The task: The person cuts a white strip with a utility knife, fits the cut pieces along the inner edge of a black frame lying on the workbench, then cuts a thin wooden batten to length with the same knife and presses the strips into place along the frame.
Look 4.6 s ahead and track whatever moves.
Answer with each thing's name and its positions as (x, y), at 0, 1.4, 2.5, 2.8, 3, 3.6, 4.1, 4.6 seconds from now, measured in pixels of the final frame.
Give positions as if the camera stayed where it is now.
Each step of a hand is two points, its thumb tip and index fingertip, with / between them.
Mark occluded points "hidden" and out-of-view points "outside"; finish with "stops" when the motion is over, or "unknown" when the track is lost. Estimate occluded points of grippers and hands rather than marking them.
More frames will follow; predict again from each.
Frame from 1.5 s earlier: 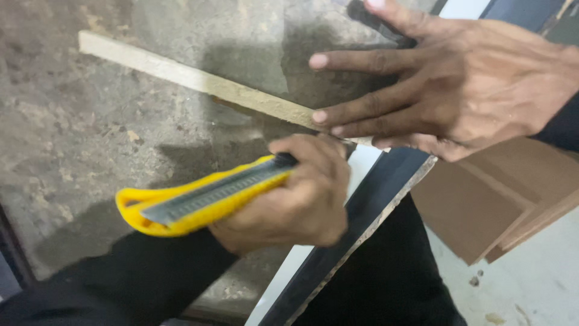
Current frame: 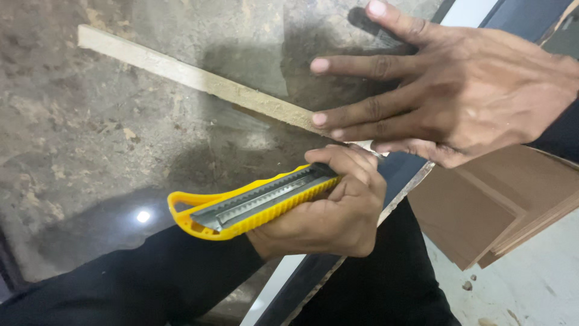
yellow utility knife: (262, 197) (267, 185) (177, 213) (86, 280) (114, 296) (137, 277) stops
thin wooden batten: (231, 91) (232, 92) (232, 90) (227, 83) (227, 63) outside stops
shorter white strip: (282, 275) (282, 275) (282, 275) (282, 275) (282, 275) (289, 270) outside outside
longer white strip: (466, 13) (466, 13) (466, 13) (466, 13) (466, 13) outside outside outside
left hand: (345, 151)/(336, 144) (350, 164)/(322, 142) (283, 163)/(272, 149) (232, 130)/(230, 104) (254, 135)/(232, 111) (347, 163)/(320, 155) (331, 198)/(325, 186) (307, 216)/(296, 200)
right hand: (403, 151)/(354, 143) (402, 149)/(350, 137) (390, 160)/(344, 132) (373, 121)/(334, 96) (376, 80)/(343, 50) (396, 64)/(379, 52) (404, 50)/(377, 38) (400, 44)/(376, 28)

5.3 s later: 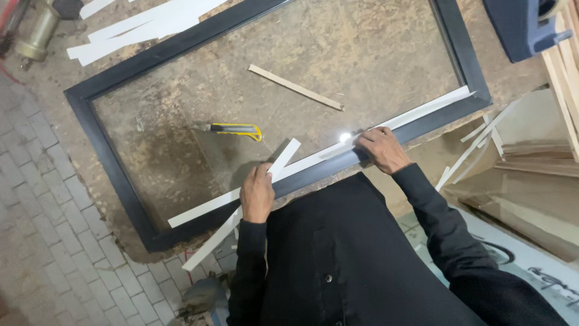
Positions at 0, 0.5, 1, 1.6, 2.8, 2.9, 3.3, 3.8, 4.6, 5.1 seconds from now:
shorter white strip: (241, 210) (241, 213) (237, 207) (235, 199) (212, 173) (208, 146) (161, 19) (155, 89) (181, 175) (176, 173)
shorter white strip: (237, 195) (237, 195) (237, 195) (242, 195) (204, 189) (203, 157) (150, 34) (163, 17) hidden hidden
longer white strip: (398, 121) (400, 121) (401, 122) (399, 129) (397, 132) (394, 132) (405, 136) (346, 8) hidden hidden
longer white strip: hidden (391, 119) (391, 119) (391, 119) (391, 119) (391, 119) (391, 119) (391, 119) (386, 123) (397, 133)
left hand: (270, 175)/(270, 167) (270, 177)/(270, 169) (274, 183)/(262, 171) (270, 183)/(264, 174) (236, 163)/(228, 155) (234, 134)/(228, 124) (198, 8)/outside (179, 101)/(167, 73) (235, 164)/(218, 147) (285, 182)/(265, 132)
right hand: (363, 150)/(357, 143) (361, 146)/(356, 139) (351, 155)/(346, 138) (343, 152)/(348, 139) (355, 160)/(349, 143) (357, 162)/(349, 144) (360, 167)/(352, 145) (287, 59)/(284, 28) (338, 158)/(335, 141) (364, 166)/(365, 158)

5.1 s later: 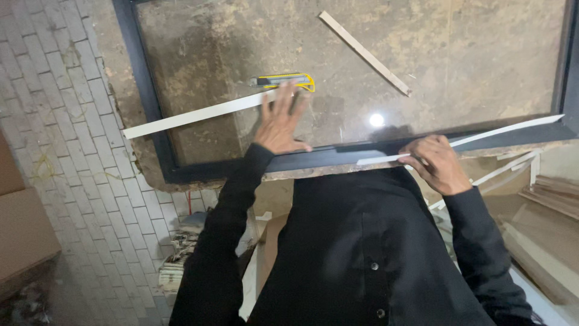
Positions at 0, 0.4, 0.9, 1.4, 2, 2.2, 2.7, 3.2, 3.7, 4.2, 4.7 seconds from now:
shorter white strip: (206, 112) (206, 112) (206, 112) (206, 112) (206, 112) (213, 106) (213, 105) (214, 98) (166, 101) (129, 121) (245, 149)
longer white strip: (461, 141) (469, 163) (467, 165) (455, 149) (448, 126) stops
left hand: (312, 152)/(308, 93) (370, 72)/(375, 29) (312, 176)/(342, 148) (330, 161)/(355, 125) (259, 96)/(247, 75) (263, 81)/(257, 72) (237, 97)/(234, 74) (238, 91)/(227, 77) (202, 89)/(202, 76) (161, 98)/(165, 92) (258, 148)/(265, 141)
right hand: (402, 161)/(407, 154) (413, 180)/(419, 174) (408, 186)/(412, 179) (403, 165)/(397, 155) (381, 134)/(381, 126) (379, 136)/(380, 128) (377, 128)/(376, 117) (311, 162)/(289, 131) (295, 110)/(276, 65) (348, 73)/(361, 27) (400, 157)/(411, 131)

